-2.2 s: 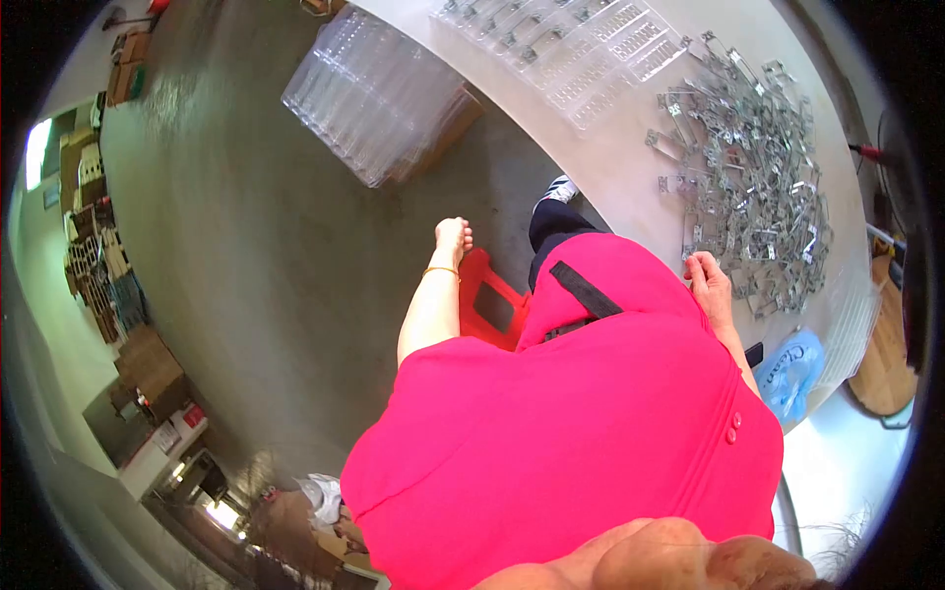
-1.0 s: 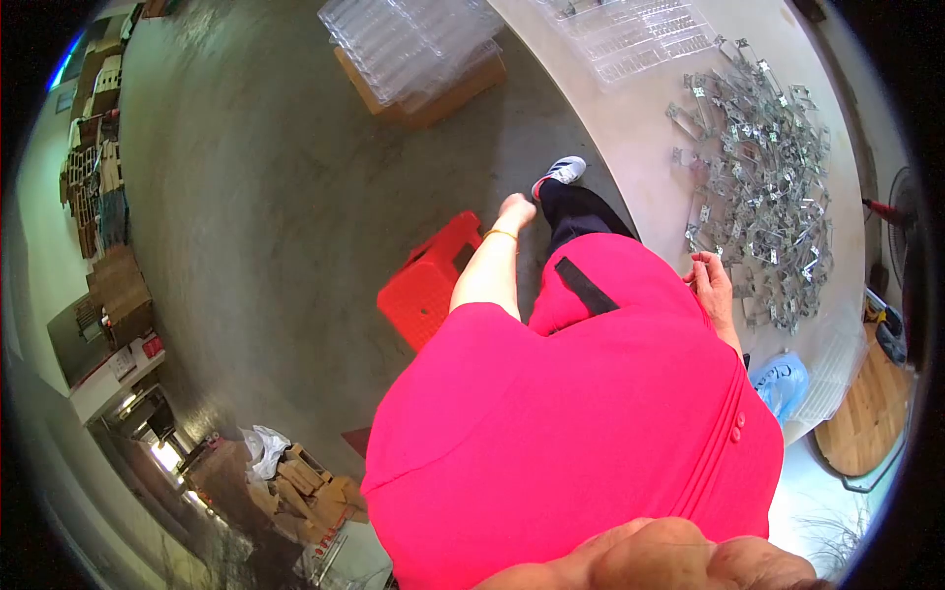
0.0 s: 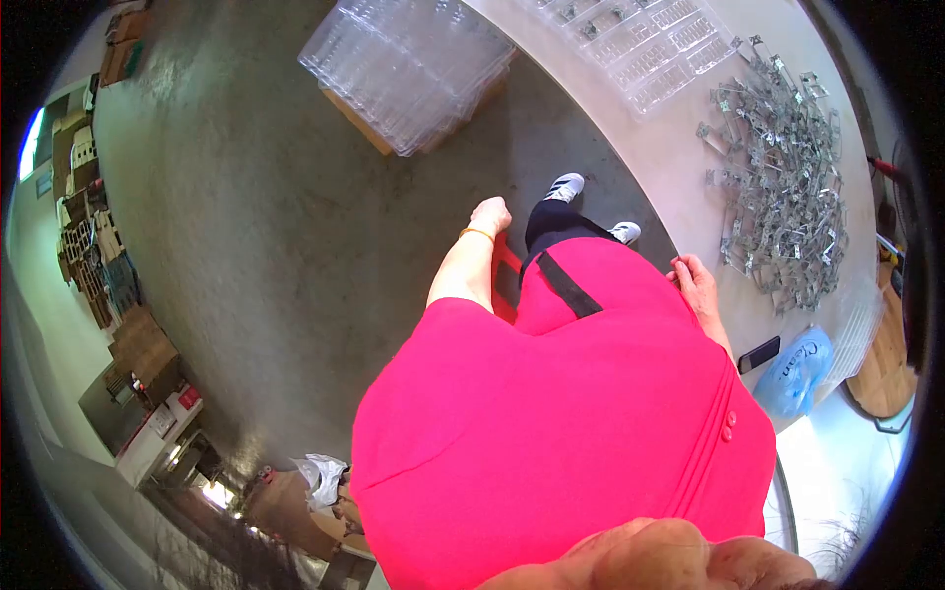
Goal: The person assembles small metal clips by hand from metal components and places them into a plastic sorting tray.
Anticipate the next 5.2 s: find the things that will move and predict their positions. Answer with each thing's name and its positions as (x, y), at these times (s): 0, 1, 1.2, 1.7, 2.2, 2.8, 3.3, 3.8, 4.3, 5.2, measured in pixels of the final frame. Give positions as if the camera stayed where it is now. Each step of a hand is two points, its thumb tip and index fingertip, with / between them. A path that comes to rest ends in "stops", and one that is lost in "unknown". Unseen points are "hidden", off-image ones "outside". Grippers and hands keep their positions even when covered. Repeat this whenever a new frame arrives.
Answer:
left hand: (503, 216)/(501, 213) (561, 279)/(554, 285) (585, 297)/(585, 309) (555, 287)/(549, 293) (519, 172)/(517, 176) (607, 175)/(601, 178) (660, 197)/(650, 197) (696, 186)/(688, 185) (683, 165)/(674, 163) (726, 197)/(724, 177)
right hand: (679, 264)/(675, 264) (712, 315)/(714, 315) (708, 318)/(710, 317) (703, 310)/(706, 310) (710, 291)/(706, 297) (719, 293)/(714, 298) (725, 291)/(720, 297) (774, 250)/(768, 248) (752, 230)/(750, 231) (781, 249)/(773, 248)

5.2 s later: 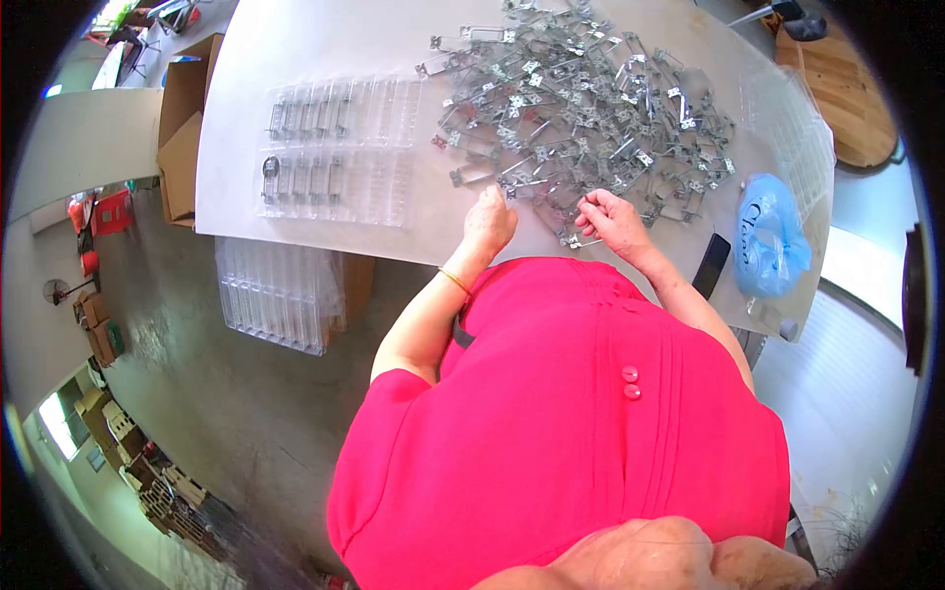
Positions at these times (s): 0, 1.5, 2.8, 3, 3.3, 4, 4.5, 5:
small metal clip: (523, 183) (509, 258) (576, 239) (576, 242) (570, 252) (539, 282) (563, 272) (597, 251)
thin metal rod tool: hidden (550, 228) (633, 215) (628, 220) (613, 229) (580, 256) hidden hidden
left hand: (512, 212)/(498, 198) (513, 235)/(524, 240) (577, 225)/(588, 243) (576, 226)/(587, 245) (567, 239)/(583, 252) (541, 274)/(551, 285) (552, 279)/(552, 272) (585, 259)/(588, 252)
right hand: (585, 205)/(583, 209) (565, 237)/(558, 234) (649, 233)/(658, 230) (643, 235)/(652, 235) (630, 246)/(640, 248) (599, 271)/(603, 273) (594, 270)/(581, 247) (620, 233)/(604, 229)

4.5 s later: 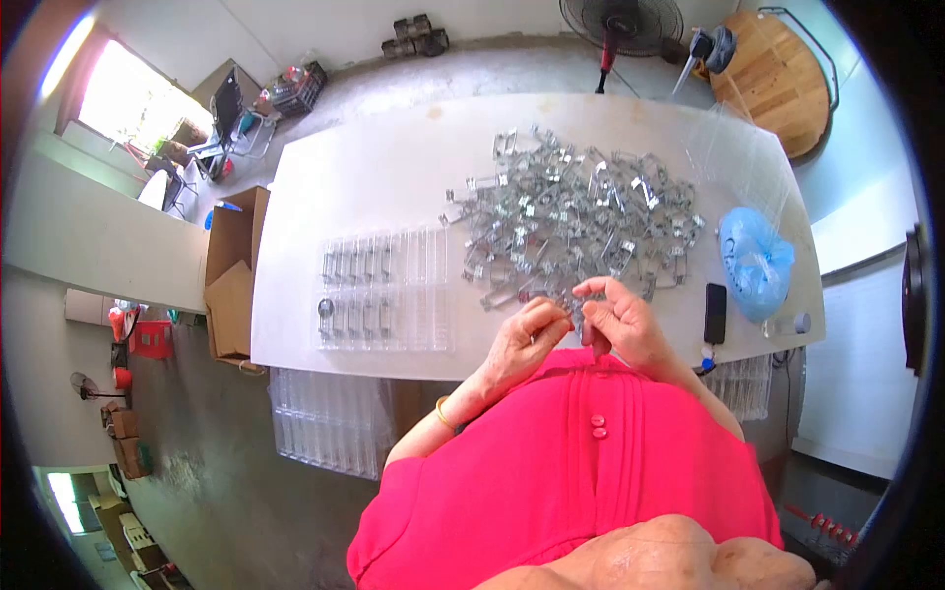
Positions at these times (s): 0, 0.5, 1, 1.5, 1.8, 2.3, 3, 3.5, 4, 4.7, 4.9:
small metal clip: (571, 311) (590, 295) (600, 284) (576, 294) (563, 287) (578, 294) (618, 285) (614, 299) (585, 309) (577, 309) (586, 304)
thin metal rod tool: hidden hidden hidden (612, 253) (593, 257) (602, 261) (623, 268) (622, 271) (621, 275) (593, 278) (598, 278)
left hand: (568, 327)/(568, 325) (588, 309)/(589, 304) (584, 304)/(590, 298) (575, 289)/(575, 296) (552, 273)/(559, 272) (570, 286)/(585, 271) (611, 306)/(612, 278) (611, 320)/(617, 293) (585, 305)/(599, 289) (570, 300)/(585, 283) (583, 301)/(592, 281)
right hand: (591, 304)/(580, 297) (603, 278)/(593, 282) (609, 267)/(612, 270) (623, 235)/(622, 241) (613, 256)/(617, 252) (617, 267)/(627, 267) (635, 266)/(621, 271) (624, 272)/(627, 279) (628, 254)/(626, 260) (611, 280)/(619, 279) (607, 285)/(616, 284)

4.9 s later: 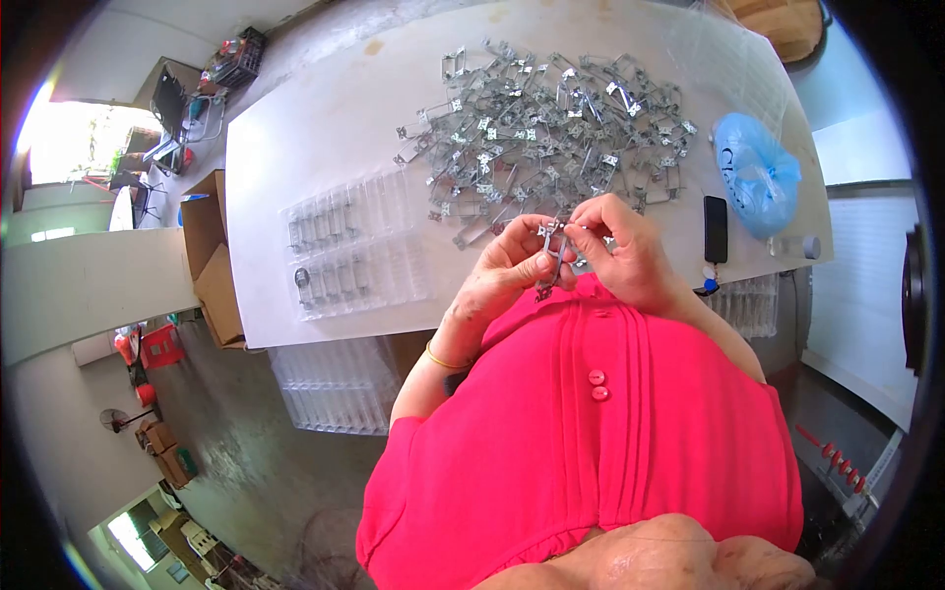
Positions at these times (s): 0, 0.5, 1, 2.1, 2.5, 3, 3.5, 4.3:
small metal clip: (552, 258) (550, 202) (553, 200) (538, 277) (544, 281) (569, 263) (576, 243) (546, 229)
thin metal rod tool: (563, 226) (576, 199) (587, 176) (569, 260) (576, 267) (588, 246) (598, 184) (573, 204)
left hand: (547, 257)/(559, 226) (561, 217)/(555, 178) (563, 217)/(540, 179) (521, 272)/(528, 278) (544, 283)/(549, 287) (576, 274)/(578, 266) (588, 250)/(593, 247) (531, 219)/(540, 236)
right hand: (575, 234)/(587, 232) (608, 202)/(614, 207) (600, 185)/(601, 191) (587, 272)/(589, 271) (593, 277)/(597, 277) (601, 249)/(591, 243) (603, 192)/(607, 205) (589, 212)/(584, 215)

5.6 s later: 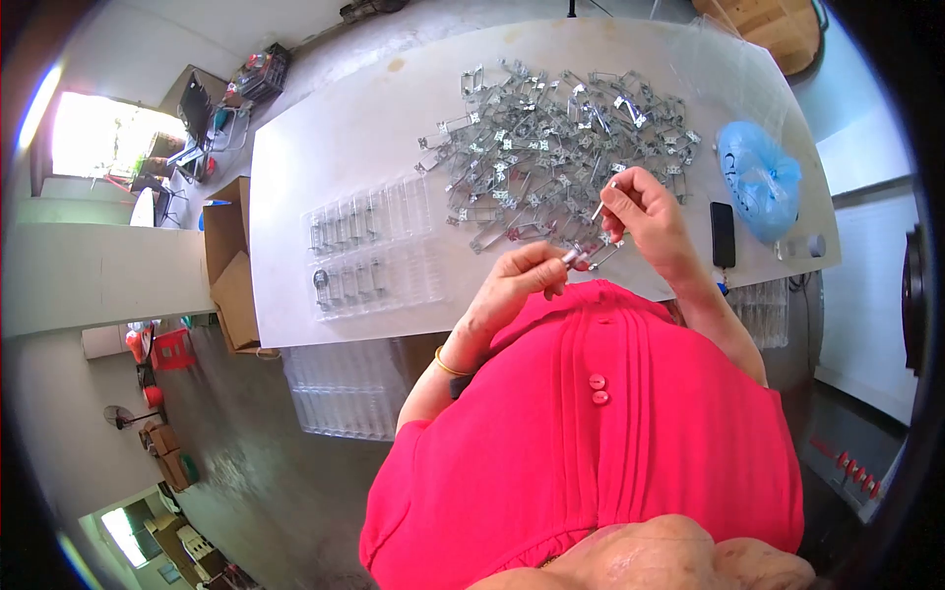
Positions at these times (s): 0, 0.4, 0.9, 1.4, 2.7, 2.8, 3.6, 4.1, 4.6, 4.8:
small metal clip: (567, 263) (602, 230) (607, 221) (548, 204) (546, 233) (561, 236) (579, 235) (544, 241) (536, 240) (564, 236)
thin metal rod tool: (601, 208) (619, 201) (632, 193) (603, 185) (567, 205) (576, 202) (601, 209) (559, 227) (564, 210) (565, 203)
left hand: (564, 265)/(573, 270) (589, 221)/(596, 230) (599, 219)/(607, 231) (512, 193)/(550, 176) (535, 223)/(564, 212) (549, 219)/(579, 209) (575, 221)/(591, 213) (541, 247)/(550, 240) (531, 260)/(529, 245) (554, 253)/(550, 239)
right hand: (609, 189)/(611, 196) (634, 206)/(643, 202) (649, 199)/(653, 194) (607, 174)/(608, 172) (584, 213)/(582, 215) (595, 212)/(593, 211) (622, 215)/(622, 213) (560, 230)/(550, 224) (542, 228)/(544, 233) (568, 213)/(570, 219)

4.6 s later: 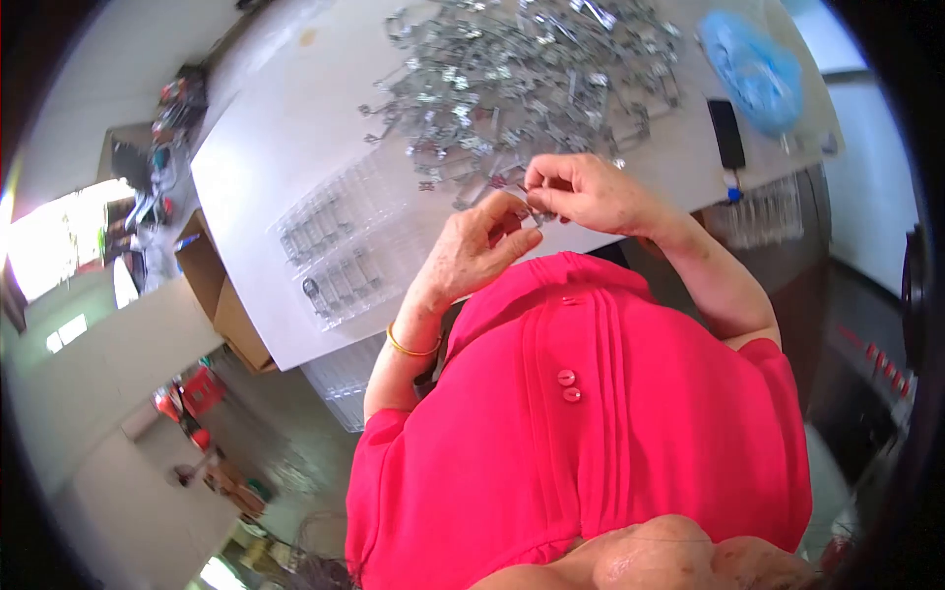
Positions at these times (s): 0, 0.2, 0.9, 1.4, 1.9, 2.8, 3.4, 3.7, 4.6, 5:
small metal clip: (533, 211) (565, 195) (617, 258) (616, 293) (570, 321) (585, 276) (621, 210) (592, 202) (486, 241) (533, 242)
thin metal rod tool: (558, 166) (557, 156) (625, 214) (622, 255) (575, 285) (602, 248) (637, 184) (609, 168) hidden hidden
left hand: (533, 237)/(525, 216) (557, 219)/(548, 200) (620, 273)/(605, 256) (622, 307)/(605, 295) (577, 334)/(567, 322) (569, 262)/(592, 251) (595, 203)/(618, 174) (580, 189)/(595, 165) (493, 262)/(498, 230) (538, 262)/(532, 238)
right hand: (537, 197)/(541, 200) (564, 168)/(567, 173) (628, 226)/(627, 232) (626, 268)/(625, 270) (580, 297)/(580, 299) (623, 249)/(623, 254) (656, 182)/(652, 180) (634, 171)/(632, 176) (501, 242)/(494, 227) (532, 232)/(545, 223)

